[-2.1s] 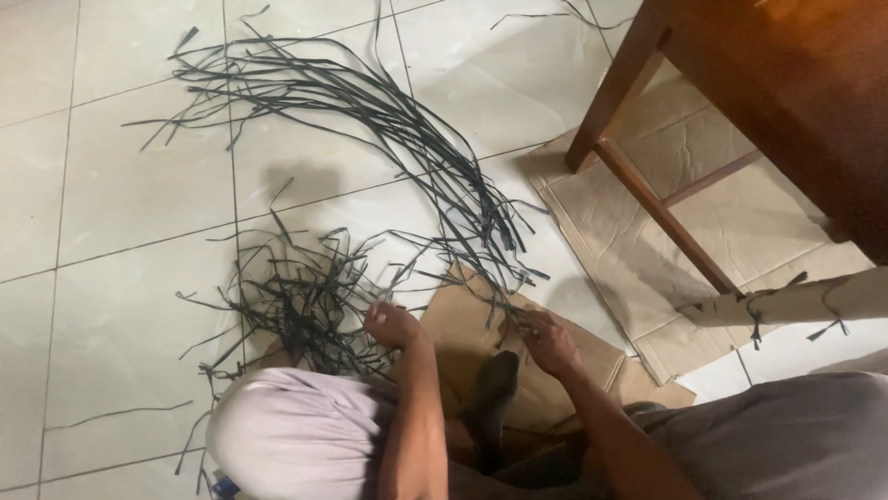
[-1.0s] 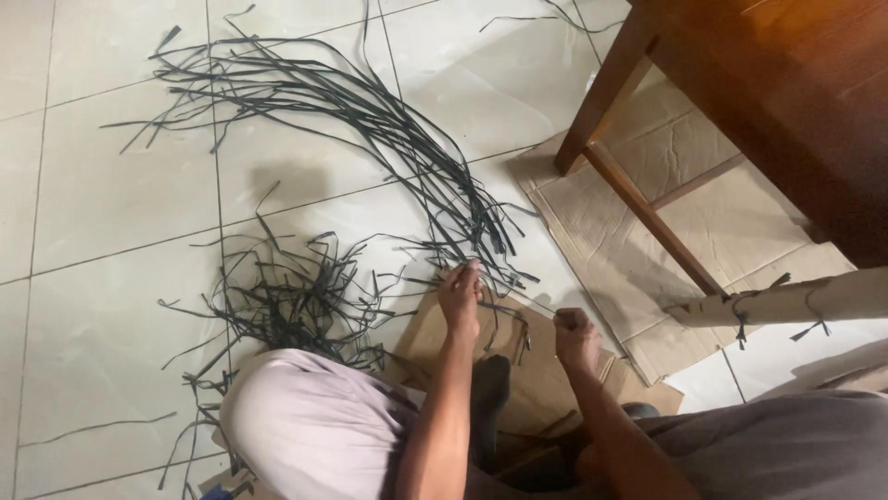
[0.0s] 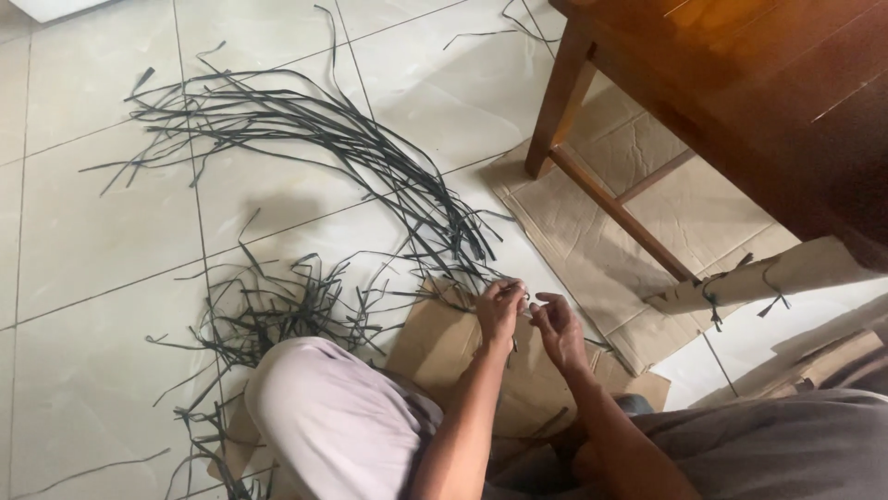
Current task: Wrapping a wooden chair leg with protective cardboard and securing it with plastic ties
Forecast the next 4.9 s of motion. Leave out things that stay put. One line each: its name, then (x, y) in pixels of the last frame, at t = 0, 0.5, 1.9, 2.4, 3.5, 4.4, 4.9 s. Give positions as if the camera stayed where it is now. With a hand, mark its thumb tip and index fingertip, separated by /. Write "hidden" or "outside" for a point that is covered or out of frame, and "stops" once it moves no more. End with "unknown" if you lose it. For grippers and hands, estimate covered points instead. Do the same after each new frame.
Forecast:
black plastic tie: (531, 304) (584, 299) (716, 317) (721, 320) (691, 319) (682, 333) (681, 332)
left hand: (525, 286)/(521, 283) (572, 277)/(569, 277) (700, 297)/(693, 277) (691, 298)/(687, 300) (682, 299)/(679, 302) (675, 345)/(671, 343) (667, 346)/(665, 345)
right hand: (533, 306)/(537, 296) (601, 307)/(595, 315) (721, 312)/(722, 302) (743, 306)/(741, 296) (698, 334)/(699, 336) (651, 354)/(648, 358) (694, 343)/(692, 335)

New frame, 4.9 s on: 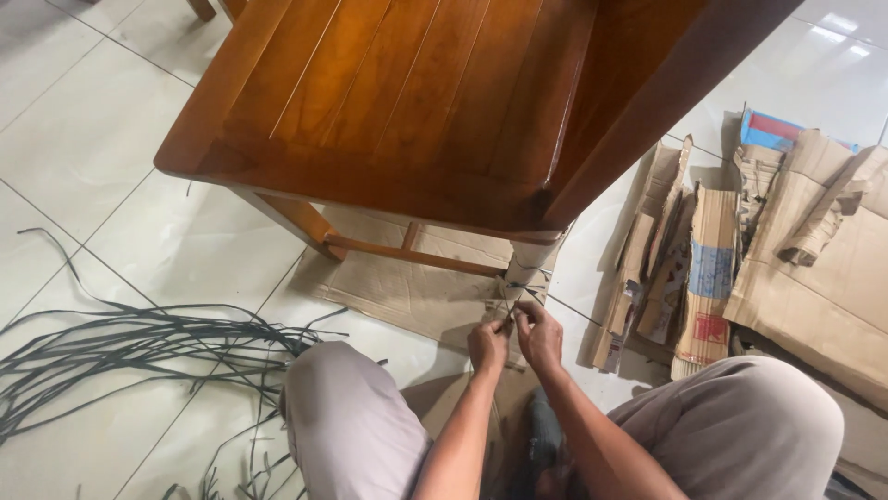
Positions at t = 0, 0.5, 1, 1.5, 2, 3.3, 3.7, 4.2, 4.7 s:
black plastic tie: (511, 308) (502, 308) (500, 309) (506, 308) (512, 306) (514, 290) stops
left hand: (509, 324)/(510, 323) (492, 319)/(493, 320) (488, 328)/(491, 322) (498, 314)/(500, 307) (500, 298)/(504, 309) (481, 304)/(483, 305) (479, 306)/(481, 306) (498, 324)/(505, 322) (496, 296)/(500, 301)
right hand: (520, 315)/(517, 307) (509, 312)/(509, 309) (509, 317)/(504, 310) (507, 320)/(507, 318) (514, 318)/(512, 322) (542, 295)/(544, 296) (540, 300)/(539, 299) (515, 310)/(512, 298) (510, 304)/(511, 300)

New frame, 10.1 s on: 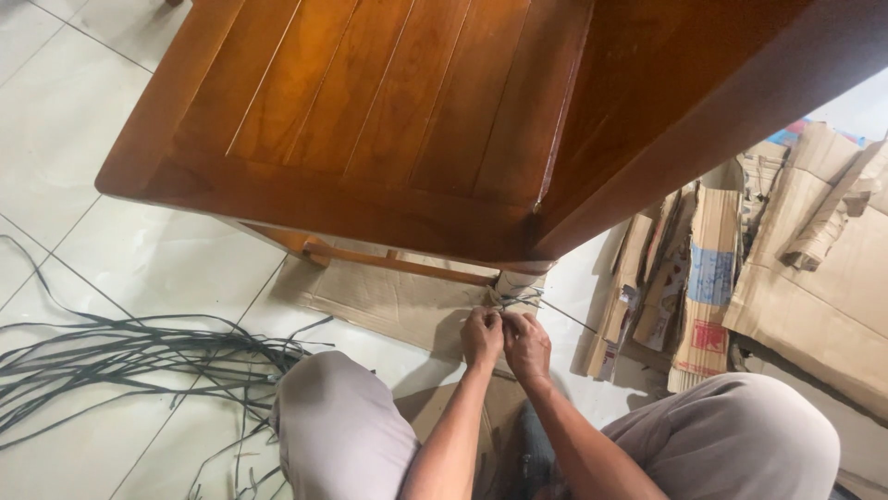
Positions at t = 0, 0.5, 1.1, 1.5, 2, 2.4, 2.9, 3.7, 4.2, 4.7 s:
black plastic tie: (506, 303) (506, 302) (507, 300) (517, 298) (523, 300) (524, 315) (520, 329) (502, 329) stops
brown wooden chair: (398, 126) (398, 126) (398, 126) (398, 126) (398, 126) (398, 126) (398, 126) (403, 95) (417, 75) (426, 57)
left hand: (495, 312)/(495, 313) (497, 308)/(492, 308) (489, 304)/(486, 306) (483, 290)/(490, 299) (491, 295)/(485, 293) (514, 321)/(493, 302) (508, 326)/(492, 313) (227, 222)/(173, 220) (229, 192)/(200, 186) (266, 223)/(224, 211)
right hand: (504, 325)/(500, 316) (506, 325)/(500, 319) (517, 315)/(518, 312) (530, 313)/(531, 315) (545, 321)/(544, 321) (560, 327)/(567, 319) (563, 302)/(565, 288) (533, 176)/(616, 141) (550, 149)/(621, 123) (619, 90)/(681, 52)

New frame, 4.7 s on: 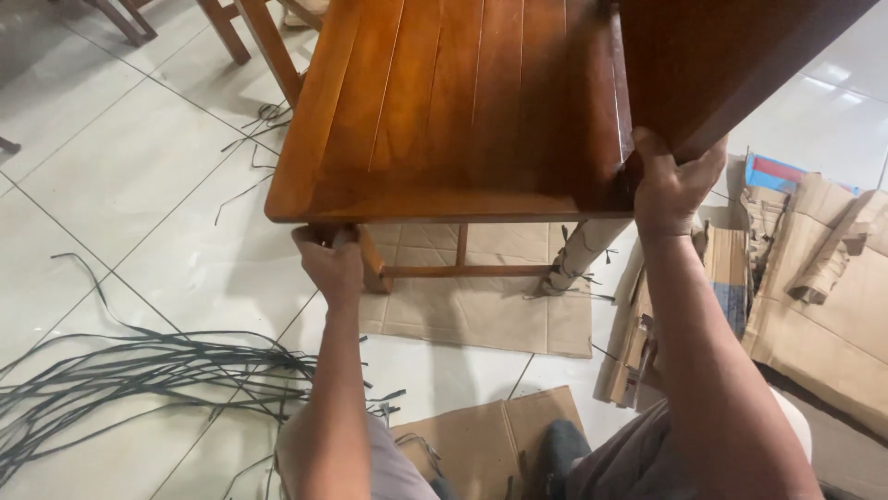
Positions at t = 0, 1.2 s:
brown wooden chair: (479, 114) (485, 172)
left hand: (348, 235)/(317, 224) (514, 341)/(499, 331)
right hand: (642, 134)/(685, 109) (741, 278)/(723, 278)

